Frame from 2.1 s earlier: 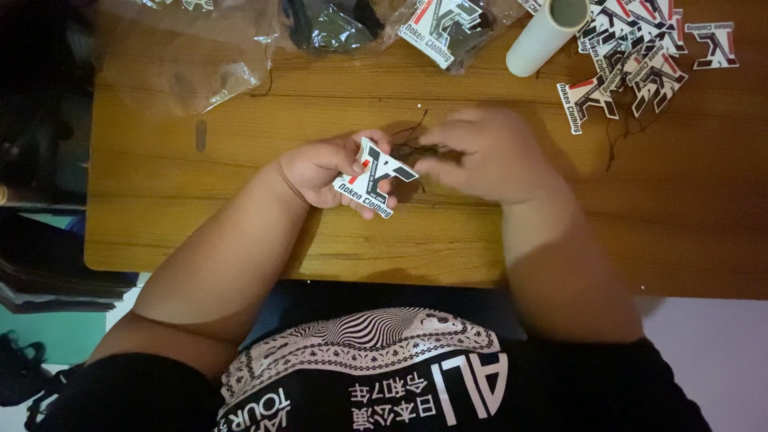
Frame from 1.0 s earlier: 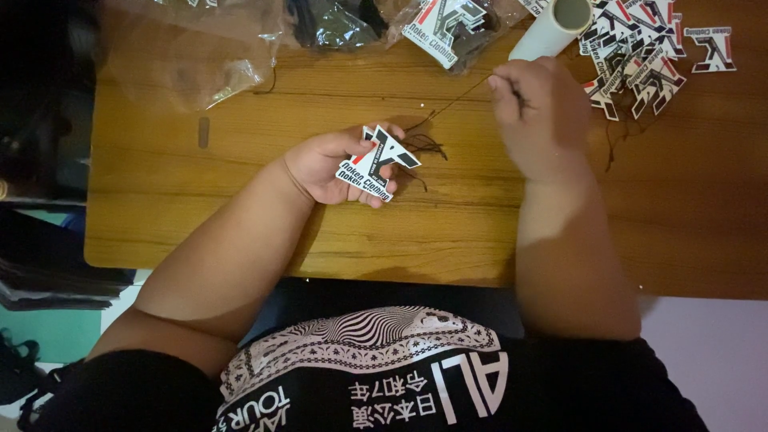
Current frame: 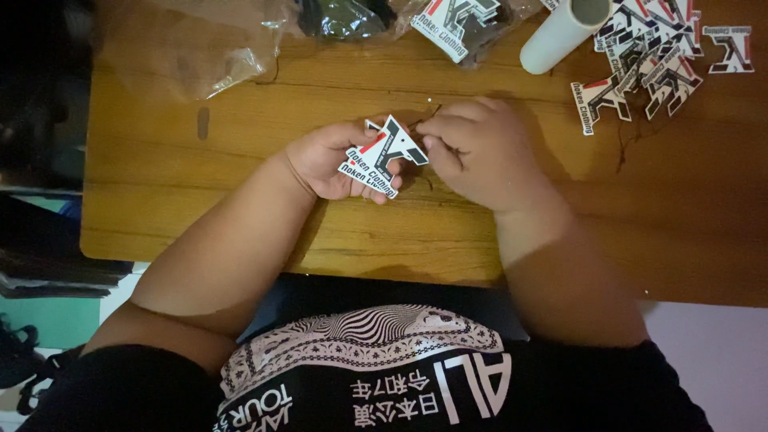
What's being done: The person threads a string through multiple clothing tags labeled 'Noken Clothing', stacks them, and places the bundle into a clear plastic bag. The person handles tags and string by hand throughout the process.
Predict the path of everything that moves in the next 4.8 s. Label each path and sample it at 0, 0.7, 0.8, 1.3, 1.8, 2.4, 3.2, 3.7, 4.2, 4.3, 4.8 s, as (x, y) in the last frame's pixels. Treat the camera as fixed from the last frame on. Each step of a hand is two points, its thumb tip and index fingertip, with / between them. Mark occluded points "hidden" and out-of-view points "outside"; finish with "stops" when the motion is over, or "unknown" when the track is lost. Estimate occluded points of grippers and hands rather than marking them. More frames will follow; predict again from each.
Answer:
stack of Noken Clothing tags with strings: (383, 157) (382, 163) (377, 159) (372, 147) (374, 148) (375, 148) (378, 152) (376, 155) (377, 165) (377, 168) (380, 175)
thin black string: (428, 115) (456, 105) (456, 105) (442, 116) (439, 117) (447, 119) (451, 114) (437, 127) (427, 144) (423, 150) hidden
left hand: (375, 138)/(398, 140) (374, 142)/(388, 138) (368, 139)/(383, 135) (359, 128)/(377, 123) (362, 131)/(377, 123) (361, 129)/(381, 123) (365, 135)/(377, 133) (365, 138)/(389, 137) (369, 157)/(392, 138) (370, 159)/(394, 142) (373, 166)/(401, 155)
right hand: (425, 133)/(419, 133) (511, 89)/(502, 66) (472, 106)/(467, 75) (459, 115)/(459, 117) (455, 113)/(453, 113) (461, 124)/(456, 127) (454, 135)/(469, 124) (441, 135)/(430, 113) (440, 148)/(437, 137) (428, 153)/(430, 144) (412, 162)/(400, 159)

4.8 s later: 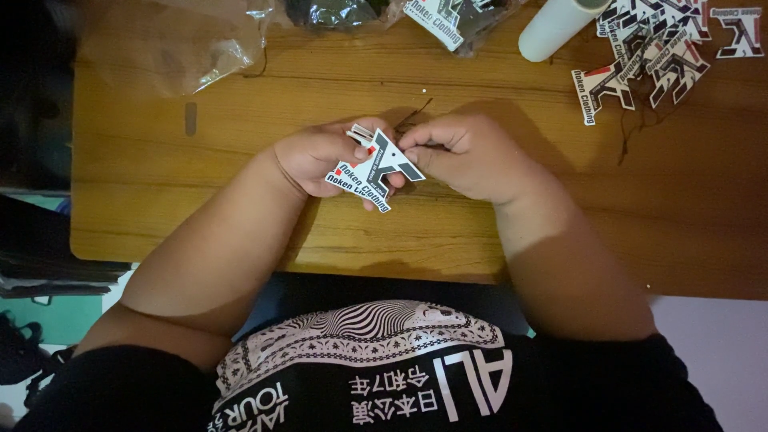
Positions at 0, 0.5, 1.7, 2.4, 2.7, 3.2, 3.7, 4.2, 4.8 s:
thin black string: hidden hidden (405, 137) (407, 132) (408, 130) (409, 127) (408, 138) (460, 116) (416, 138)
left hand: (367, 159)/(396, 147) (375, 159)/(397, 148) (382, 154)/(395, 131) (383, 159)/(404, 147) (383, 164)/(402, 149) (383, 179)/(406, 158) (383, 170)/(409, 155) (376, 169)/(410, 160) (376, 166)/(404, 154)
right hand: (407, 153)/(394, 150) (405, 155)/(397, 159) (405, 159)/(403, 156) (403, 157)/(403, 154) (401, 148)/(405, 145) (414, 142)/(411, 140) (418, 137)/(409, 130) (528, 72)/(519, 86) (425, 153)/(422, 124)

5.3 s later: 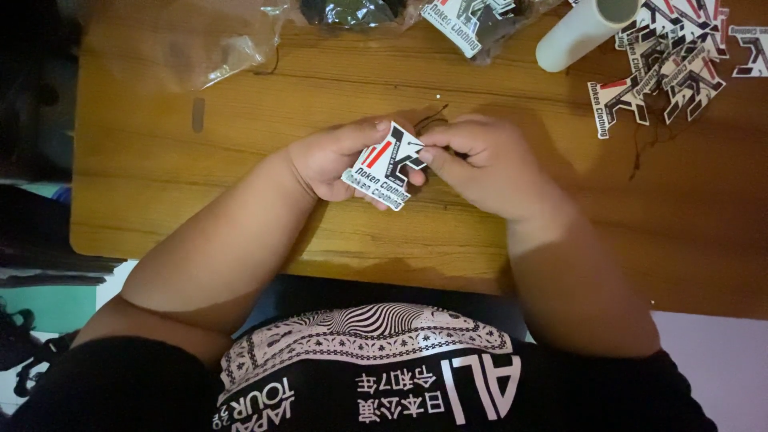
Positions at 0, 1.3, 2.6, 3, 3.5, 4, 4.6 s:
stack of Noken Clothing tags with strings: (384, 167) (377, 165) (359, 170) (354, 162) (354, 162) (352, 162) (390, 97)
K-shaped Noken Clothing tag: (616, 104) (616, 104) (616, 104) (604, 103) (589, 102) (469, 137) (481, 125)
left hand: (388, 124)/(416, 146) (376, 127)/(405, 132) (357, 145)/(375, 144) (350, 131)/(368, 132) (351, 131)/(371, 132) (338, 122)/(370, 129) (353, 52)/(392, 53)
right hand: (425, 152)/(412, 144) (426, 151)/(423, 135) (498, 116)/(508, 129) (546, 101)/(572, 98) (538, 138)/(540, 127) (487, 146)/(478, 139) (469, 154)/(507, 118)

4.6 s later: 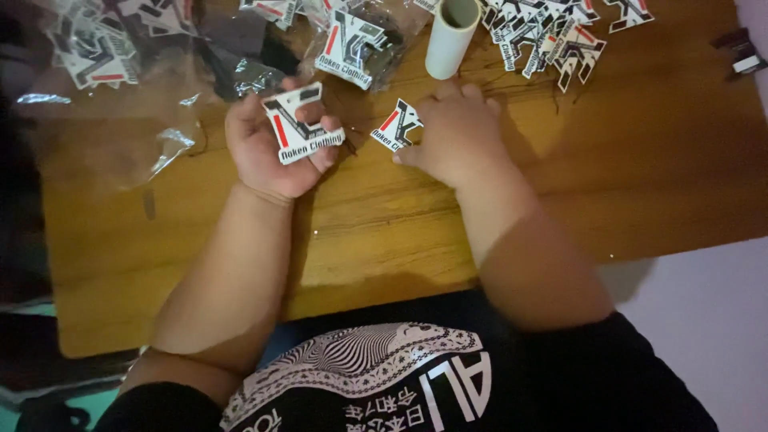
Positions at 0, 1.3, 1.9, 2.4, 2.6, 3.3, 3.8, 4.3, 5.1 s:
stack of Noken Clothing tags with strings: (300, 124) (339, 141) (342, 140) (344, 141) (346, 143) (364, 159) (363, 165) (355, 167) (348, 181)
K-shaped Noken Clothing tag: (397, 127) (398, 139) (408, 145) (427, 148) (426, 175) (374, 173) (373, 165) (357, 170) (353, 191)
left hand: (257, 96)/(288, 88) (308, 117)/(335, 106) (313, 117)/(338, 106) (315, 117)/(339, 107) (320, 116)/(342, 107) (356, 148)/(383, 122) (376, 174)/(390, 135) (360, 163)/(371, 136) (350, 203)/(387, 118)
right hand: (392, 154)/(420, 116) (415, 106)/(416, 109) (423, 127)/(437, 111) (441, 137)/(451, 132) (435, 159)/(443, 157) (406, 162)/(409, 158) (399, 146)/(400, 146) (389, 135)/(386, 135) (375, 169)/(332, 126)

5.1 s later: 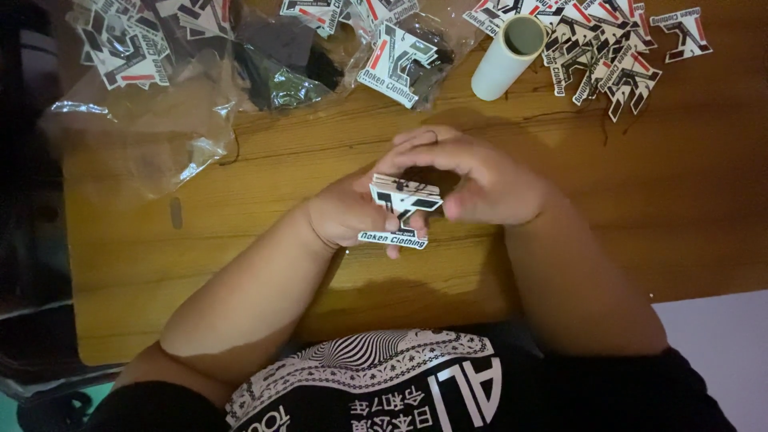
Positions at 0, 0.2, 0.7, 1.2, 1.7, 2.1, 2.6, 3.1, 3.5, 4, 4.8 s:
stack of Noken Clothing tags with strings: (398, 212) (386, 205) (380, 221) (370, 221) (374, 221) (347, 199) (335, 164) (354, 165) (360, 165) (365, 166) (385, 176)
K-shaped Noken Clothing tag: (398, 220) (385, 211) (379, 227) (368, 229) (372, 227) (346, 202) (332, 167) (354, 168) (360, 168) (365, 169) (385, 177)
K-shaped Noken Clothing tag: (631, 84) (631, 84) (631, 84) (631, 84) (631, 84) (631, 84) (631, 84) (631, 84) (650, 90) (647, 62) (407, 207)
left hand: (397, 233)/(437, 145) (380, 212)/(418, 140) (365, 223)/(429, 152) (349, 221)/(415, 155) (357, 219)/(409, 173) (328, 197)/(369, 156) (310, 165)/(331, 115) (336, 157)/(347, 125) (345, 159)/(355, 125) (351, 158)/(362, 125) (378, 161)/(397, 134)
right hand: (439, 210)/(384, 154) (436, 232)/(381, 157) (417, 204)/(400, 194) (449, 159)/(427, 167) (422, 198)/(387, 157) (403, 200)/(426, 212) (457, 183)/(456, 186) (614, 77)/(649, 49) (607, 77)/(682, 73) (650, 53)/(643, 59) (455, 173)/(446, 164)

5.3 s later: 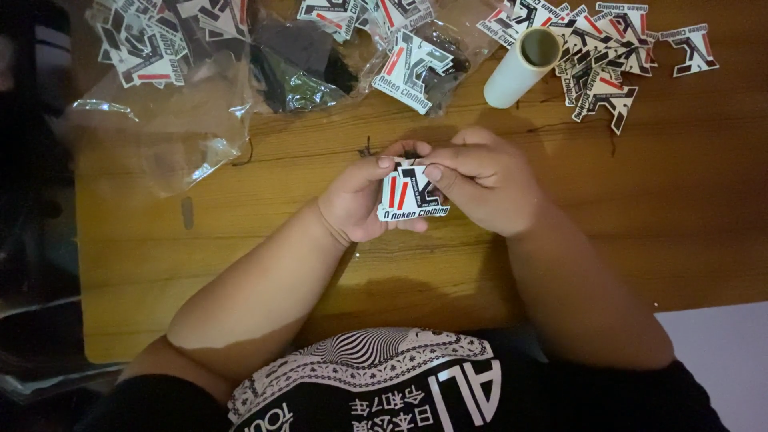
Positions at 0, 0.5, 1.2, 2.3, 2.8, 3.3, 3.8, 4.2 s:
stack of Noken Clothing tags with strings: (406, 191) (410, 197) (397, 195) (404, 176) (406, 175) (410, 194) (413, 203) (418, 214)
K-shaped Noken Clothing tag: (606, 101) (606, 101) (606, 101) (604, 102) (631, 76) (420, 201) (420, 208) (420, 219)
left hand: (396, 165)/(428, 151) (416, 197)/(432, 163) (387, 196)/(401, 161) (396, 171)/(404, 138) (403, 162)/(407, 137) (414, 178)/(430, 154) (429, 203)/(440, 172) (415, 225)/(437, 179)
right hand: (432, 168)/(424, 164) (434, 163)/(424, 151) (438, 156)/(435, 152) (627, 91)/(618, 103) (674, 65)/(688, 66) (438, 183)/(437, 177) (426, 176)/(426, 170) (460, 171)/(446, 161)

